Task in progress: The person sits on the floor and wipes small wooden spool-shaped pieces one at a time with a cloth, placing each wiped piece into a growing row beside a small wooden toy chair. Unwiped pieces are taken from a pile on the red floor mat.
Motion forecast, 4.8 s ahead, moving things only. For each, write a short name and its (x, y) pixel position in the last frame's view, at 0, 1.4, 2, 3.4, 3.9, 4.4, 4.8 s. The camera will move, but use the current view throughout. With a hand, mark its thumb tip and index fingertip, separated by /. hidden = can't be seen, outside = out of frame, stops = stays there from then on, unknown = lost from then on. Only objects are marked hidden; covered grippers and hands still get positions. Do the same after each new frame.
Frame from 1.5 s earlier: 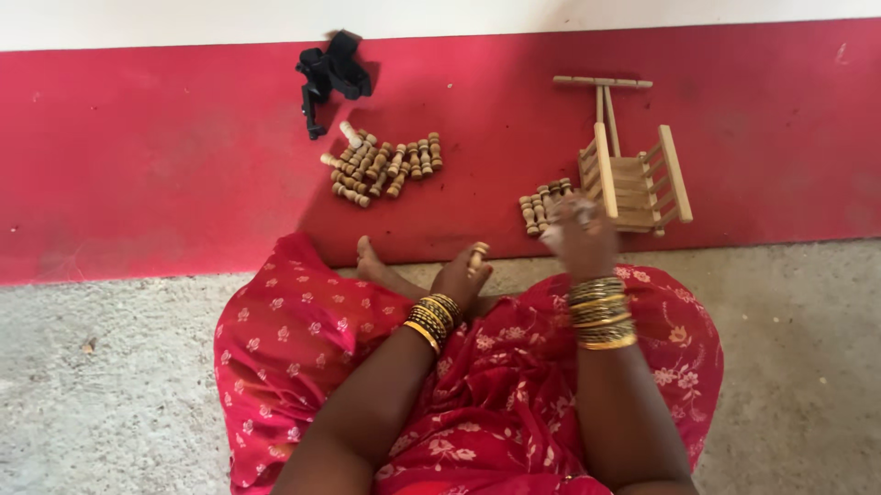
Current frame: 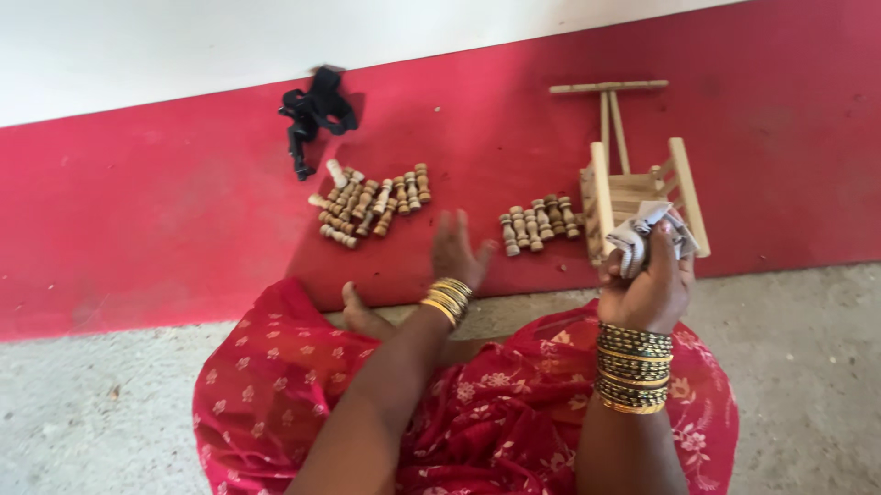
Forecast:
small white cloth: (647, 237) (612, 224) (594, 241) (531, 252) (546, 243) stops
turned wooden spool: (385, 217) (390, 201) (406, 223) (458, 308) (480, 309) (484, 302) (476, 298)
left hand: (492, 240)/(457, 206) (447, 221)/(429, 191) (437, 241)/(425, 222) (500, 239)/(524, 239) (518, 243)/(533, 248) (513, 247)/(526, 243) (510, 237)/(531, 237)
right hand: (664, 227)/(660, 212) (623, 210)/(618, 199) (602, 226)/(594, 214) (527, 241)/(525, 238) (542, 238)/(544, 236) (538, 239)/(537, 235) (538, 247)/(538, 236)

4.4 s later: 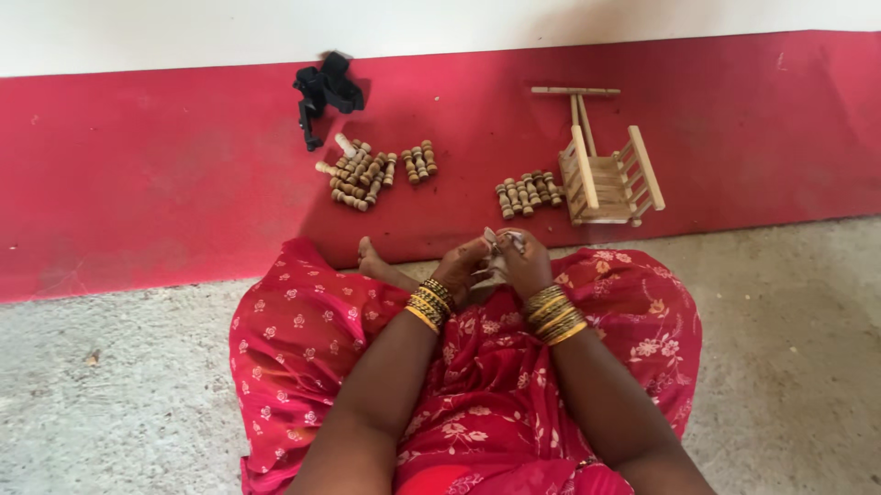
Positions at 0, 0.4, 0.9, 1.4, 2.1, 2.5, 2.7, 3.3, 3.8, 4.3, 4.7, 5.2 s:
left hand: (481, 242)/(491, 242) (479, 232)/(495, 236) (488, 236)/(501, 234) (484, 235)/(495, 243) (491, 244)/(498, 236) (508, 274)/(483, 218) (514, 276)/(488, 215) (515, 275)/(499, 213) (520, 278)/(502, 213) (522, 279)/(505, 212) (514, 263)/(494, 221) (484, 230)/(495, 232)
right hand: (503, 236)/(501, 234) (504, 242)/(502, 233) (508, 238)/(506, 230) (501, 243)/(498, 235) (498, 242)/(496, 234) (503, 250)/(503, 241) (506, 256)/(501, 244) (518, 255)/(510, 239) (519, 253)/(507, 237) (523, 246)/(511, 230) (514, 261)/(509, 246) (515, 242)/(513, 227)

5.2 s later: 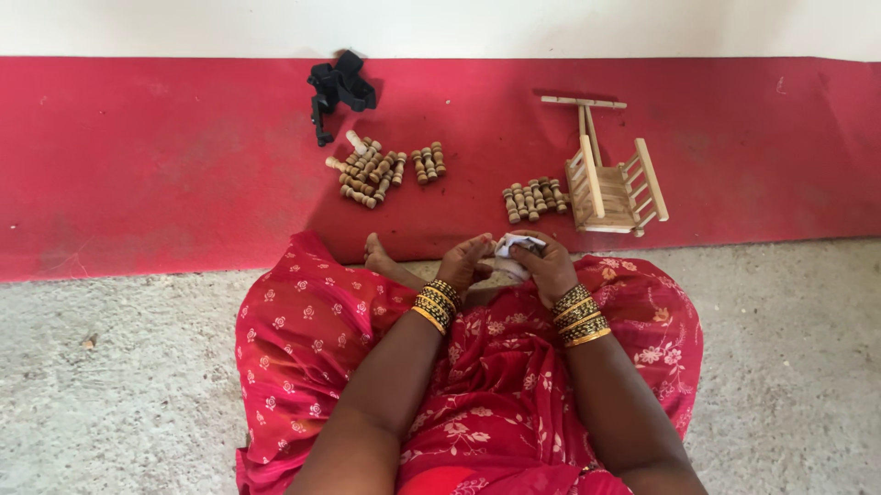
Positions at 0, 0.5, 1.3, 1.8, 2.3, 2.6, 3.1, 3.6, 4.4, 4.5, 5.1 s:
small white cloth: (516, 250) (516, 239) (507, 237) (509, 242) (507, 248) (500, 254) (551, 219) (535, 220) (534, 233) (534, 230) (517, 233)
turned wooden spool: (491, 252) (493, 251) (497, 247) (499, 247) (505, 243) (502, 247) (488, 233) (501, 209) stops
turned wooden spool: (439, 158) (439, 158) (439, 158) (439, 158) (439, 158) (439, 158) (439, 158) (439, 158) (456, 171) (470, 169) (470, 249)
left hand: (484, 235)/(494, 239) (486, 232)/(500, 252) (494, 245)/(501, 234) (490, 247)/(495, 234) (482, 261)/(486, 247) (474, 268)/(480, 249) (478, 273)/(456, 235) (442, 220)/(421, 189) (444, 217)/(423, 184) (457, 217)/(433, 195) (447, 257)/(453, 256)
right hand: (515, 249)/(513, 234) (516, 240)/(516, 225) (512, 248)/(513, 232) (507, 248)/(508, 236) (505, 256)/(507, 246) (502, 260)/(504, 249) (556, 229)/(563, 213) (538, 228)/(545, 210) (537, 229)/(535, 212) (538, 225)/(539, 206) (522, 226)/(518, 209)

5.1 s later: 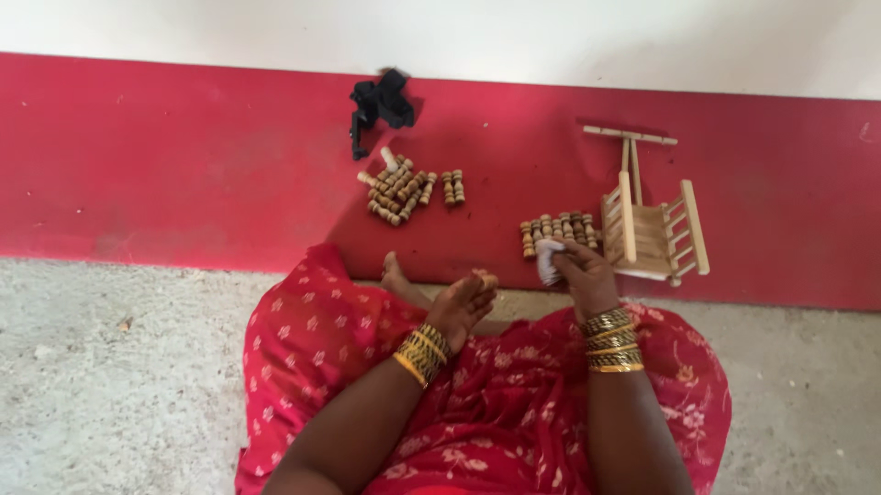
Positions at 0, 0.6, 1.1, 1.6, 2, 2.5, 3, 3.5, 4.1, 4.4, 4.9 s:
small white cloth: (549, 260) (510, 270) (524, 275) (518, 278) (525, 290) (526, 283) (518, 291) (525, 274) (517, 281) (509, 284) (497, 291)
turned wooden spool: (486, 281) (485, 292) (499, 293) (493, 304) (497, 317) (504, 327) (489, 314) (504, 315) (487, 296) stops
left hand: (474, 277)/(482, 275) (496, 265)/(513, 266) (498, 270)/(500, 257) (520, 300)/(501, 252) (538, 332)/(514, 253) (540, 333)/(510, 250) (532, 327)/(502, 251) (525, 316)/(506, 258) (475, 272)/(504, 271) (468, 277)/(501, 277) (470, 278)/(500, 284)
right hand: (556, 254)/(554, 235) (515, 277)/(515, 260) (517, 279)/(523, 271) (520, 284)/(516, 271) (530, 294)/(525, 286) (533, 297)/(529, 291) (523, 299)/(517, 287) (524, 285)/(522, 273) (513, 285)/(519, 280) (505, 293)/(516, 289) (502, 298)/(509, 292)

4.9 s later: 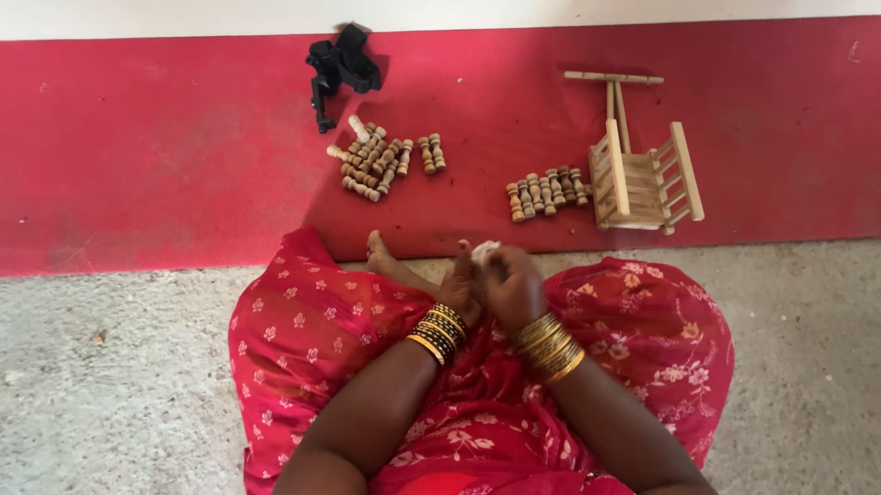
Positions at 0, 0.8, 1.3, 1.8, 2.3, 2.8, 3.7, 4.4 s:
small white cloth: (486, 254) (545, 232) (542, 226) (529, 232) (516, 226) (497, 235) (509, 229) (496, 239)
turned wooden spool: (476, 267) (480, 233) (491, 209) (504, 206) stops
turned wooden spool: (438, 151) (438, 151) (438, 151) (426, 173) (493, 192) (485, 240) (488, 255) (482, 268)
left hand: (458, 243)/(489, 246) (490, 247)/(467, 230) (502, 237)/(463, 195) (418, 206)/(411, 161) (460, 225)/(460, 226) (480, 233)/(491, 229) (486, 214)/(519, 232) (483, 221)/(494, 209)
right hand: (492, 260)/(499, 254) (541, 230)/(551, 229) (540, 225)/(548, 217) (529, 231)/(533, 225) (514, 225)/(521, 209) (501, 235)/(495, 221) (512, 235)/(513, 218) (504, 245)/(508, 226)

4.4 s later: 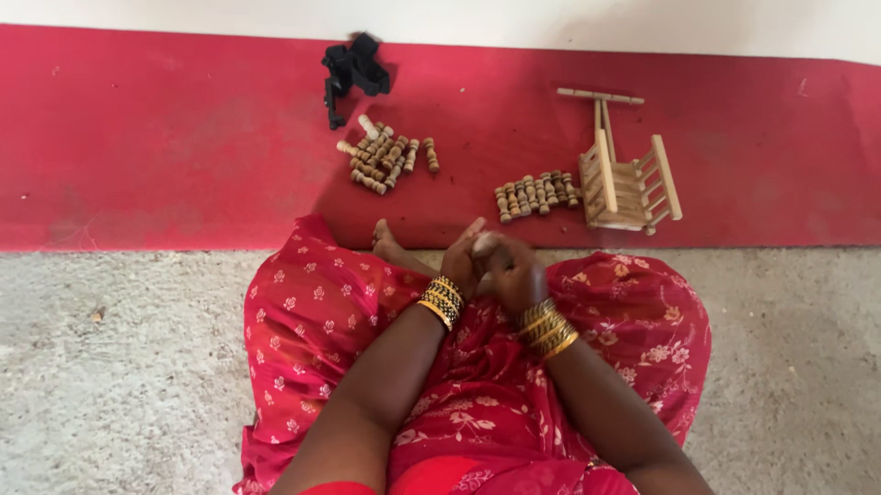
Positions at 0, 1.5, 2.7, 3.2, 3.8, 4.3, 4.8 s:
small white cloth: (486, 246) (480, 244) (476, 254) (511, 245) (521, 239) (522, 237) (507, 250)
turned wooden spool: (480, 261) (475, 257) (473, 263) (497, 253) (502, 250) (501, 248) (501, 269)
left hand: (473, 231)/(483, 220) (466, 225)/(494, 225) (462, 228)/(497, 229) (485, 226)/(511, 241) (520, 252)/(503, 231) (517, 260)/(502, 223) (521, 289)/(490, 210)
right hand: (494, 253)/(498, 235) (479, 265)/(495, 241) (481, 266)/(488, 251) (512, 249)/(520, 241) (519, 246)/(529, 234) (516, 243)/(525, 233) (515, 258)/(511, 251)

